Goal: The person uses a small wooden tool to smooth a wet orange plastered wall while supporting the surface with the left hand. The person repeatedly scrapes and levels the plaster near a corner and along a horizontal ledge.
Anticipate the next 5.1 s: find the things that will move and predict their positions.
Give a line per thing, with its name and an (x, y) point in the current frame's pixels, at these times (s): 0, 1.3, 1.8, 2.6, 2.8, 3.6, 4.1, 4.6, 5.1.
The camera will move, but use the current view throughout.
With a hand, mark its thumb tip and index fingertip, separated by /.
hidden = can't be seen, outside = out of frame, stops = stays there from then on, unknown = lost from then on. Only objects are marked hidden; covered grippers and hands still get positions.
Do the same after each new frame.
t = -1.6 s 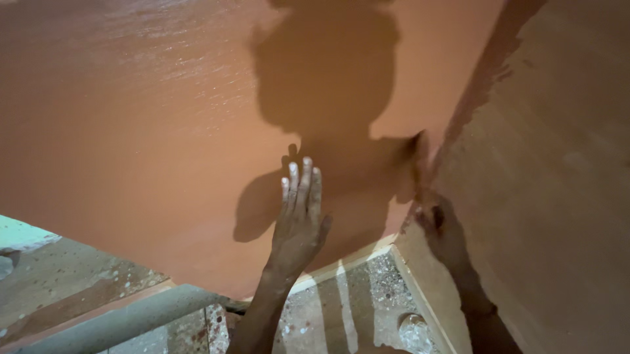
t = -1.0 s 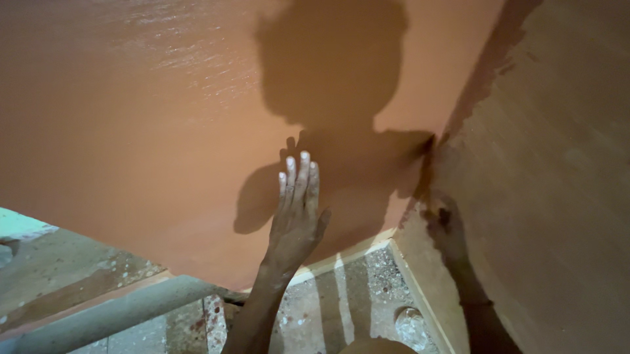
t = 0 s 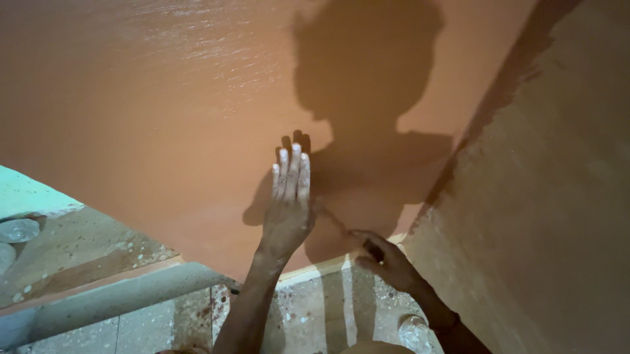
wooden-handled paintbrush: (340, 227) (440, 208) (315, 262) (296, 242) (255, 268) (226, 270) (339, 231) (234, 233) (336, 190)
left hand: (317, 195)/(303, 156) (320, 220)/(297, 182) (303, 225)/(275, 188) (258, 239)/(234, 197) (234, 240)/(214, 200) (204, 229)/(172, 194) (187, 217)/(151, 178) (164, 214)/(101, 180) (139, 225)/(74, 190)
right hand: (364, 260)/(364, 237) (429, 232)/(437, 220) (331, 279)/(324, 254) (302, 267)/(304, 255) (264, 282)/(262, 263) (240, 288)/(242, 275) (322, 255)/(335, 241) (249, 266)/(253, 240) (328, 213)/(341, 200)

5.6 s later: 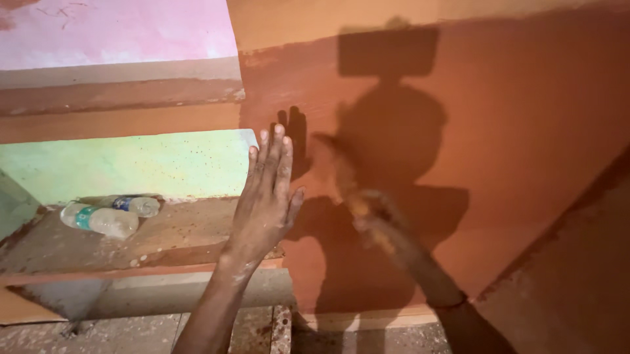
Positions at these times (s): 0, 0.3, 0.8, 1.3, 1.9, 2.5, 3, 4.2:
wooden-handled paintbrush: (350, 189) (503, 189) (342, 188) (430, 145) (384, 173) (366, 205) (365, 203) (360, 152)
left hand: (303, 188)/(287, 140) (314, 185)/(299, 134) (302, 168)/(295, 121) (294, 143)/(282, 91) (307, 155)/(299, 105) (326, 187)/(364, 164) (348, 182)/(361, 161) (261, 126)/(277, 73)
right hand: (370, 223)/(362, 199) (502, 213)/(506, 199) (355, 220)/(355, 209) (464, 180)/(444, 155) (399, 209)/(395, 184) (390, 227)/(377, 204) (390, 238)/(400, 197) (369, 180)/(368, 174)

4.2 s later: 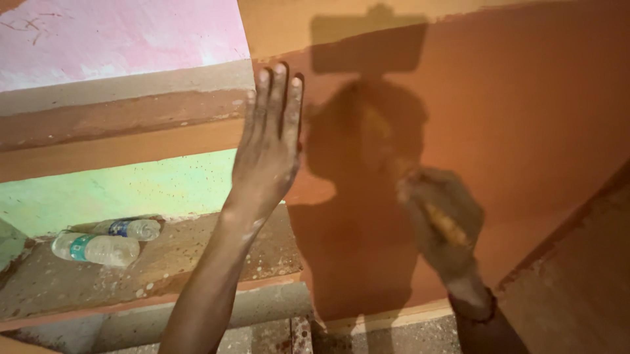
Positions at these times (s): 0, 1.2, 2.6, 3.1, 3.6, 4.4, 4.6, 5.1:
wooden-handled paintbrush: (396, 162) (392, 185) (511, 161) (588, 149) (495, 148) (502, 132) (585, 99) (510, 112)
left hand: (274, 138)/(292, 80) (265, 131)/(298, 81) (350, 119)/(338, 46) (396, 111)/(438, 30) (392, 114)/(410, 8) (399, 106)/(407, 4) (400, 106)/(410, 4) (390, 101)/(401, 11)
right hand: (408, 193)/(409, 188) (449, 227)/(440, 225) (524, 197)/(519, 190) (586, 186)/(582, 179) (540, 196)/(538, 186) (532, 159)/(532, 156) (613, 138)/(604, 138) (539, 148)/(535, 145)

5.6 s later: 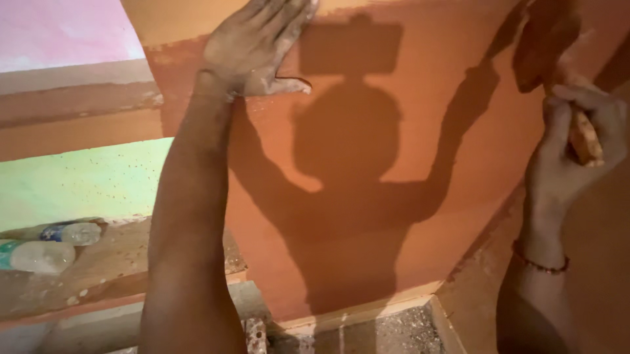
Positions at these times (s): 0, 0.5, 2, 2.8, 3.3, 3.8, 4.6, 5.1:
wooden-handled paintbrush: (559, 75) (438, 82) (416, 96) (416, 105) (551, 85) (446, 89) (443, 112) (484, 114)
left hand: (307, 95)/outside (306, 95)/outside (305, 93)/outside (305, 89)/(295, 4) (305, 91)/(296, 3) (304, 92)/outside (305, 85)/(292, 5) (302, 86)/outside
right hand: (558, 98)/(550, 95) (472, 101)/(467, 99) (447, 126)/(444, 123) (447, 137)/(443, 140) (545, 113)/(535, 109) (478, 118)/(470, 116) (472, 137)/(467, 136) (488, 140)/(488, 140)

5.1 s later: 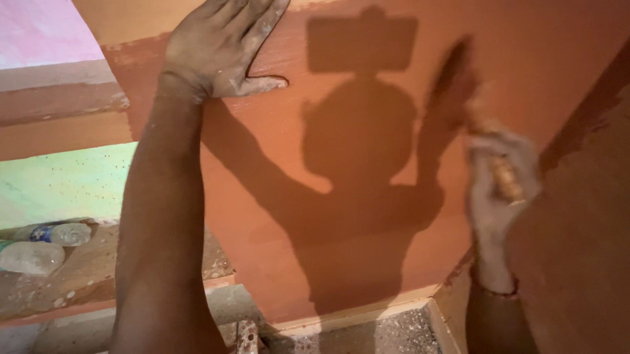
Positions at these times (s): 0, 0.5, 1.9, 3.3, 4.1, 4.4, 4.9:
wooden-handled paintbrush: (475, 116) (486, 125) (425, 112) (449, 109) (418, 128) (540, 128) (388, 156)
left hand: (284, 86)/outside (284, 85)/outside (289, 91)/outside (299, 72)/outside (299, 78)/outside stops
right hand: (479, 144)/(480, 144) (499, 160)/(493, 155) (454, 149)/(451, 152) (478, 139)/(468, 141) (447, 164)/(441, 160) (530, 154)/(526, 150) (415, 191)/(413, 187)

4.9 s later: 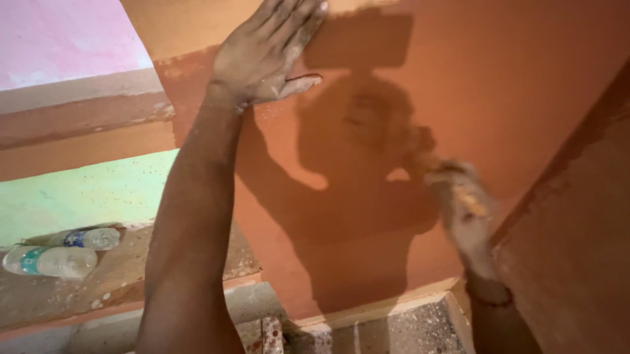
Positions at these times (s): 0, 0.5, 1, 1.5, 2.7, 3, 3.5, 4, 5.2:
wooden-handled paintbrush: (415, 152) (494, 153) (496, 149) (417, 162) (552, 75) (569, 73) (496, 76) (479, 107) (399, 170)
right hand: (443, 186)/(441, 182) (513, 207)/(515, 188) (506, 197)/(507, 187) (452, 196)/(453, 182) (571, 98)/(560, 102) (550, 98)/(546, 95) (533, 97)/(526, 103) (493, 128)/(489, 128) (434, 206)/(429, 201)

